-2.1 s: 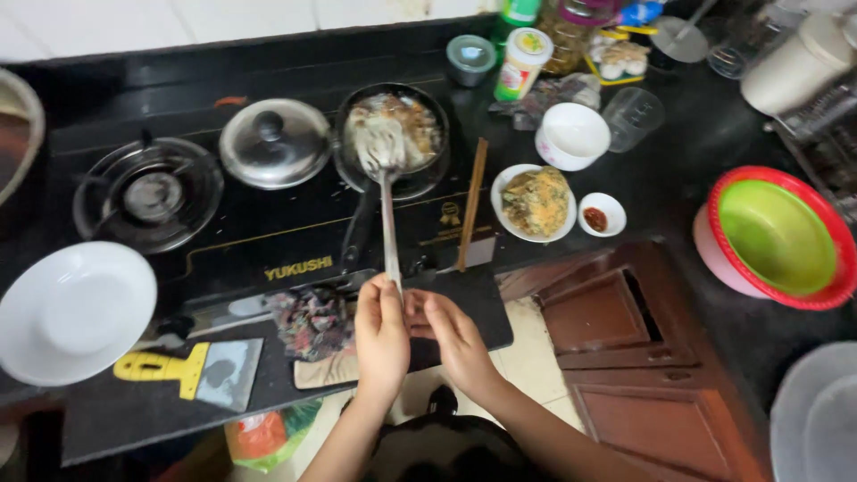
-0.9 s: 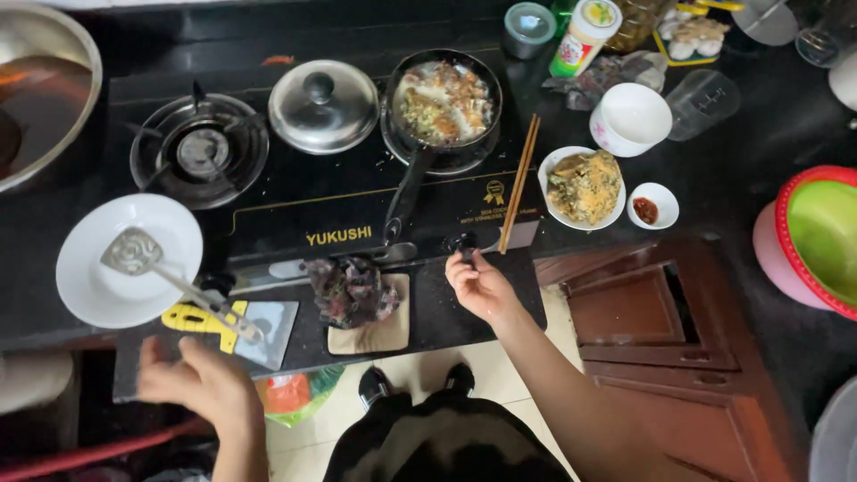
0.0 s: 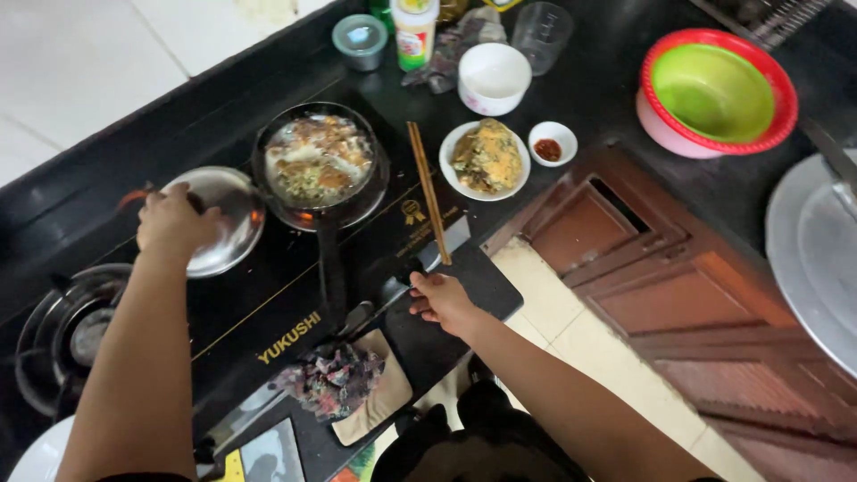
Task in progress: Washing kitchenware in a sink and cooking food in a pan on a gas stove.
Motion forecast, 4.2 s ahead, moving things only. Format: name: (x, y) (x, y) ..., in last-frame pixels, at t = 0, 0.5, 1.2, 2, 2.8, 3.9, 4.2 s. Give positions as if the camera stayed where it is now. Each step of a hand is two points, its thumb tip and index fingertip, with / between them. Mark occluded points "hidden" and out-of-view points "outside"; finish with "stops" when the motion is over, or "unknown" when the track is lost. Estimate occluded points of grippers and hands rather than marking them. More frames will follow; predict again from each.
steel lid with black knob: (210, 220) (169, 175) (310, 141) (339, 162) (337, 161) (417, 219) hidden
left hand: (218, 215)/(180, 182) (164, 176)/(136, 154) (292, 133)/(272, 99) (324, 155)/(306, 123) (327, 158)/(310, 124) (651, 390)/(651, 367) (723, 470)/(722, 448)
right hand: (413, 274)/(417, 287) (412, 281)/(414, 290) (412, 289)/(425, 292) (416, 291)/(421, 305) (418, 291)/(419, 301) (716, 435)/(700, 432) outside

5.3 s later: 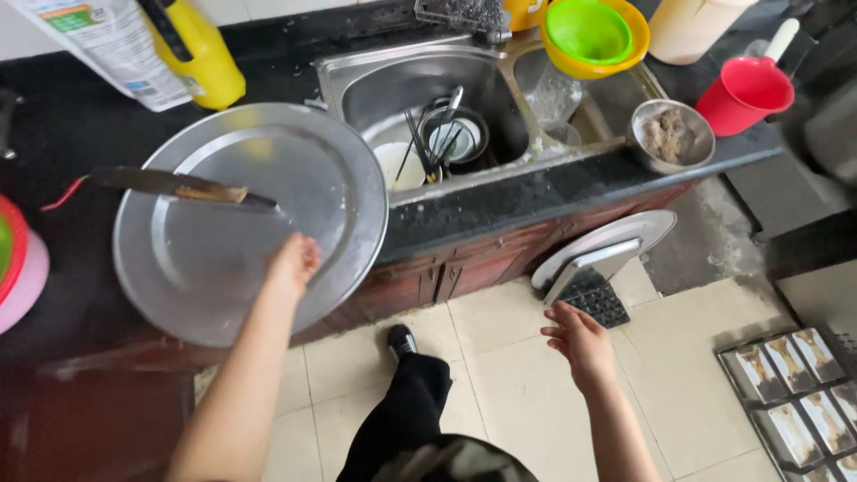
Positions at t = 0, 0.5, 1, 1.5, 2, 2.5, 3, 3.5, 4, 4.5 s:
wooden-handled cleaver: (171, 183) (185, 209) (332, 160) (494, 106) (545, 60) (462, 105) (350, 122) (324, 134) (361, 63) (361, 63)
soapy brownish dish scrubber: (667, 135) (667, 135) (681, 108) (664, 130) (623, 78) (681, 95) (694, 68) stops
green plastic strainer bowl: (588, 29) (588, 29) (588, 29) (588, 29) (588, 29) (588, 29) (588, 29) (603, 37) (524, 107) (454, 116)
left hand: (302, 239)/(305, 239) (237, 185)/(182, 219) (300, 183)/(287, 201) (510, 131)/(507, 146) (547, 91)/(544, 100) (464, 132)/(471, 143) (370, 142)/(374, 163) (365, 184)/(336, 178) (564, 42)/outside (483, 36)/(477, 36)
right hand: (564, 308)/(556, 303) (573, 193)/(565, 193) (691, 103)/(686, 90) (668, 111)/(672, 95) (658, 39)/(635, 59) (691, 75)/(694, 80) (599, 21)/outside (599, 13)/(607, 7) (574, 53)/(562, 42) outside/(523, 1)

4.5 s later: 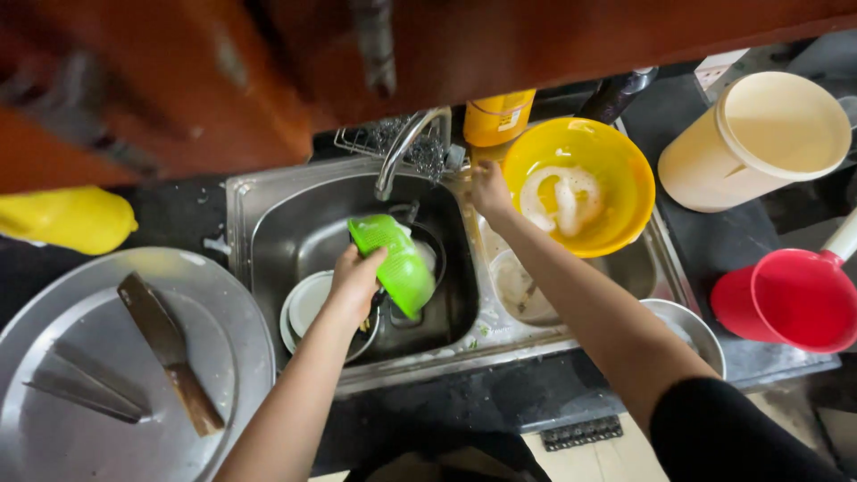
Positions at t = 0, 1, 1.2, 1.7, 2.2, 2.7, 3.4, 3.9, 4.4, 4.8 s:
green plastic strainer bowl: (395, 262) (386, 247) (365, 281) (371, 262) (369, 223) (372, 219) (389, 241) (410, 235) (445, 222) (432, 237)
yellow plastic bowl: (577, 186) (577, 186) (577, 186) (577, 186) (577, 186) (577, 186) (577, 186) (577, 186) (586, 176) (593, 169)
left hand: (384, 248)/(384, 238) (372, 222)/(374, 218) (353, 246)/(357, 232) (351, 239)/(352, 233) (306, 225)/(321, 221) (330, 231)/(324, 222) (376, 245)/(377, 204) (374, 234)/(370, 193) (411, 214)/(415, 208) (397, 231)/(401, 223)
right hand: (472, 168)/(474, 162) (427, 194)/(434, 183) (355, 238)/(360, 221) (370, 206)/(375, 208) (429, 202)/(416, 218) (401, 184)/(386, 189) (403, 171)/(389, 177) (426, 225)/(416, 219) (583, 230)/(633, 216) (597, 222)/(592, 213)

